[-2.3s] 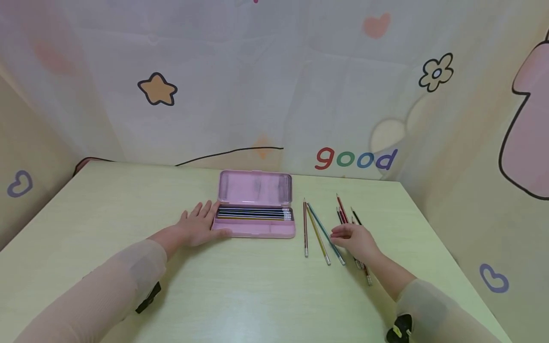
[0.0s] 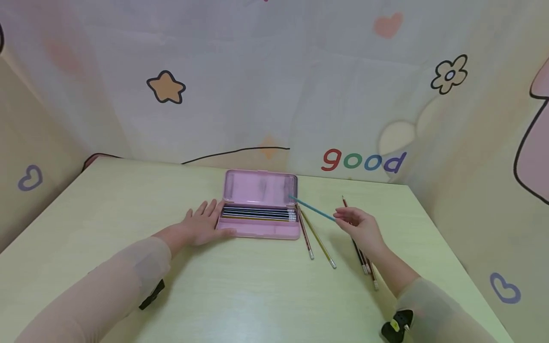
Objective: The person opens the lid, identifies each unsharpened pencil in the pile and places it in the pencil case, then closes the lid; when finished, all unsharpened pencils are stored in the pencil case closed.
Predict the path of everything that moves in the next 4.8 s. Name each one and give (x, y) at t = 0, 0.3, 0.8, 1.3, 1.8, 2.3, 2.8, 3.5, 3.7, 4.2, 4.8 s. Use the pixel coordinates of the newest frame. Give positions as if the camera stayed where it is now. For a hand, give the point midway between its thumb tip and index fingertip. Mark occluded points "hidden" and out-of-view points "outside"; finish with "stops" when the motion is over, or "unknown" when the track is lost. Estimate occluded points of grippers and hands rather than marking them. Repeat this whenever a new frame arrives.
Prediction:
blue unsharpened pencil: (318, 212) (302, 212) (285, 214) (266, 213) (257, 214) (255, 215) stops
right hand: (334, 212) (322, 211) (307, 211) (290, 208) (278, 207) (273, 206) (284, 195) (295, 187) (299, 183) (310, 176) (314, 180)

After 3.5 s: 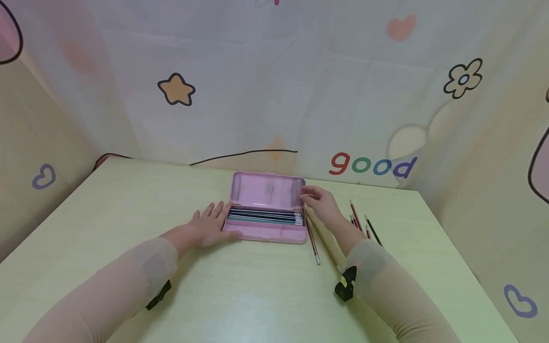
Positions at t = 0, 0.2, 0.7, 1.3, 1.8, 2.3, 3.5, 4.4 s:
right hand: (302, 190) (306, 186) (317, 179) (322, 183) (323, 192) (322, 199) (308, 236) unknown

